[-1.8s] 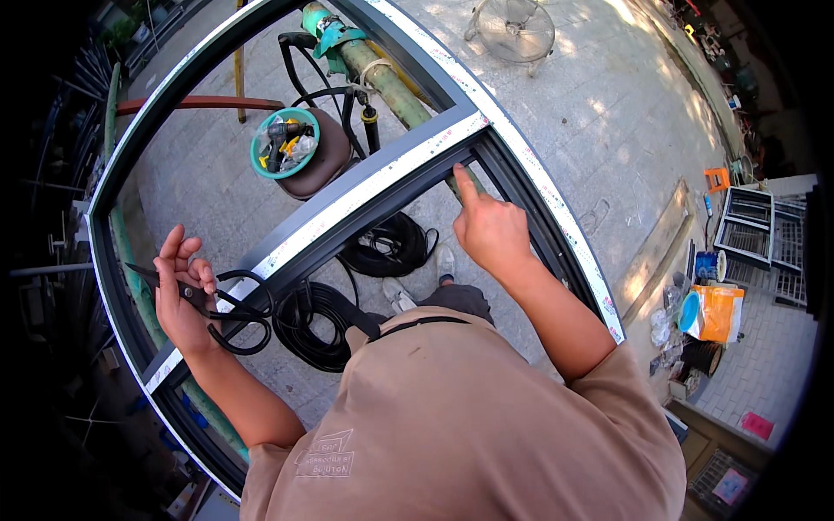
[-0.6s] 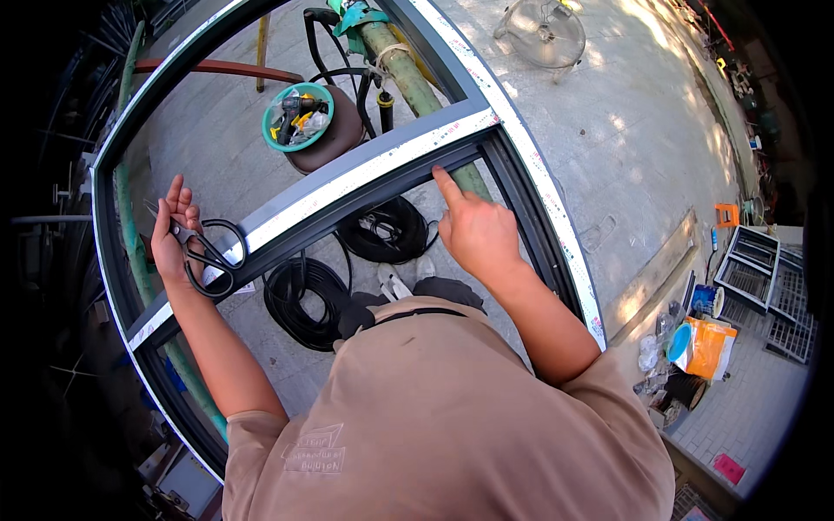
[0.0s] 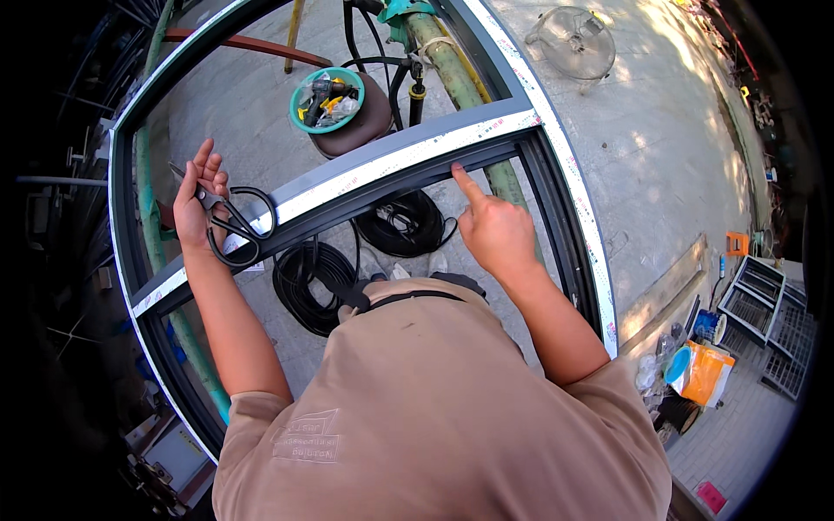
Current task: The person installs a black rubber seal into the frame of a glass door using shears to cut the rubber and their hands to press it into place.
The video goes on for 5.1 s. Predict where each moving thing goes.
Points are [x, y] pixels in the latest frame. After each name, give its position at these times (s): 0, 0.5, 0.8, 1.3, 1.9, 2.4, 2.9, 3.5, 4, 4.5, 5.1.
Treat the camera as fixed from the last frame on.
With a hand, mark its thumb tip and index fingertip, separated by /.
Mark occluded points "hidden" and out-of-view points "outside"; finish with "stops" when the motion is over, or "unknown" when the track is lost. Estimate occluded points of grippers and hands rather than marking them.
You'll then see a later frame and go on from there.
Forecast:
black-handled shears: [219, 211] [223, 213] [224, 214] [225, 212] [225, 212] [230, 211] [231, 208] [231, 209] [245, 196] [250, 191] [233, 207]
left hand: [190, 161]/[211, 141] [198, 159]/[221, 142] [195, 161]/[219, 143] [196, 159]/[220, 142] [196, 159]/[221, 141] [198, 162]/[222, 143] [200, 160]/[224, 140] [202, 159]/[228, 140] [213, 151]/[239, 133] [216, 144]/[243, 127] [201, 157]/[226, 137]
right hand: [469, 216]/[458, 167] [469, 217]/[470, 166] [435, 224]/[440, 168] [428, 241]/[429, 183] [439, 234]/[424, 183] [420, 243]/[400, 191] [414, 242]/[389, 190] [412, 249]/[384, 201] [415, 240]/[393, 192] [421, 236]/[394, 191] [424, 240]/[406, 192]

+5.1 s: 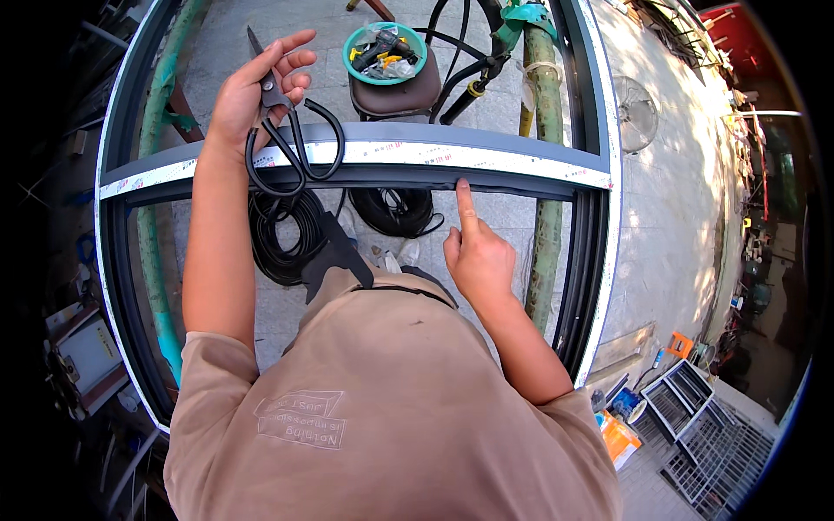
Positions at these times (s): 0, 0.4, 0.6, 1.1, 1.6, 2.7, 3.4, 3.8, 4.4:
black-handled shears: [280, 115] [279, 116] [275, 149] [175, 215] [173, 208] [196, 240] stops
left hand: [277, 42]/[311, 36] [273, 45]/[302, 36] [253, 77]/[293, 67] [182, 197]/[197, 207] [183, 190]/[193, 200] [166, 192]/[169, 208] [163, 191]/[167, 204] stops
right hand: [455, 235]/[464, 185] [470, 232]/[500, 182] [480, 235]/[503, 184] [484, 224]/[500, 174] [486, 220]/[499, 174] [488, 234]/[499, 188] [490, 235]/[507, 187] [499, 233]/[518, 188] [477, 235]/[483, 184]

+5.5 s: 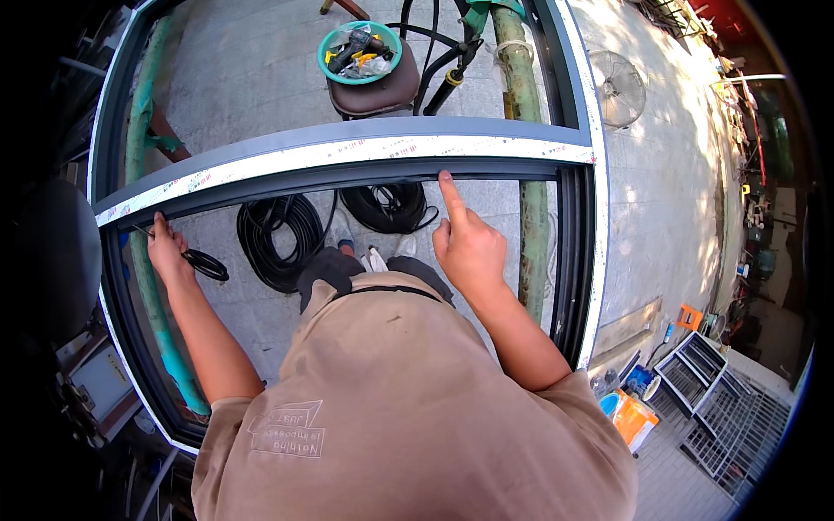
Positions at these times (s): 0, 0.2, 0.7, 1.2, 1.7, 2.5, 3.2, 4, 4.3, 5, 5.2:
black-handled shears: [189, 257] [188, 258] [188, 257] [189, 256] [189, 259] [187, 257] [183, 254] [164, 232] [160, 233] [232, 278] [223, 280]
left hand: [157, 211]/[163, 227] [157, 214]/[162, 228] [157, 213]/[162, 227] [158, 210]/[162, 226] [159, 213]/[164, 228] [156, 213]/[162, 227] [162, 212]/[170, 226] [169, 211]/[177, 226] [164, 214]/[174, 223] [170, 245]/[198, 239] [147, 261]/[188, 255]
right hand: [448, 226]/[446, 176] [455, 222]/[461, 172] [442, 223]/[441, 171] [436, 225]/[431, 178] [440, 226]/[440, 179] [453, 224]/[473, 182] [443, 202]/[442, 180] [396, 200]/[383, 178] [394, 208]/[380, 181] [289, 296]/[269, 263] [277, 295]/[262, 253]

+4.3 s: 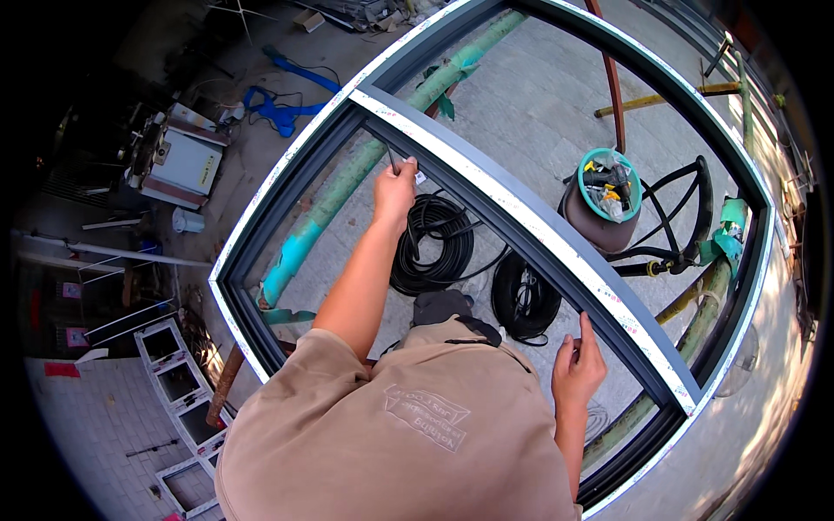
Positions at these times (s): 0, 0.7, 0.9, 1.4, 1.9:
black-handled shears: [395, 167] [452, 280] [464, 285] [712, 345] [702, 399]
left hand: [413, 159]/[412, 174] [429, 204]/[457, 228] [433, 210]/[470, 248] [515, 194]/[526, 180] [533, 175]/[535, 168]
right hand: [572, 339]/[583, 316] [474, 333]/[482, 297] [473, 327]/[491, 290] [685, 375]/[705, 376] [686, 419]/[693, 427]

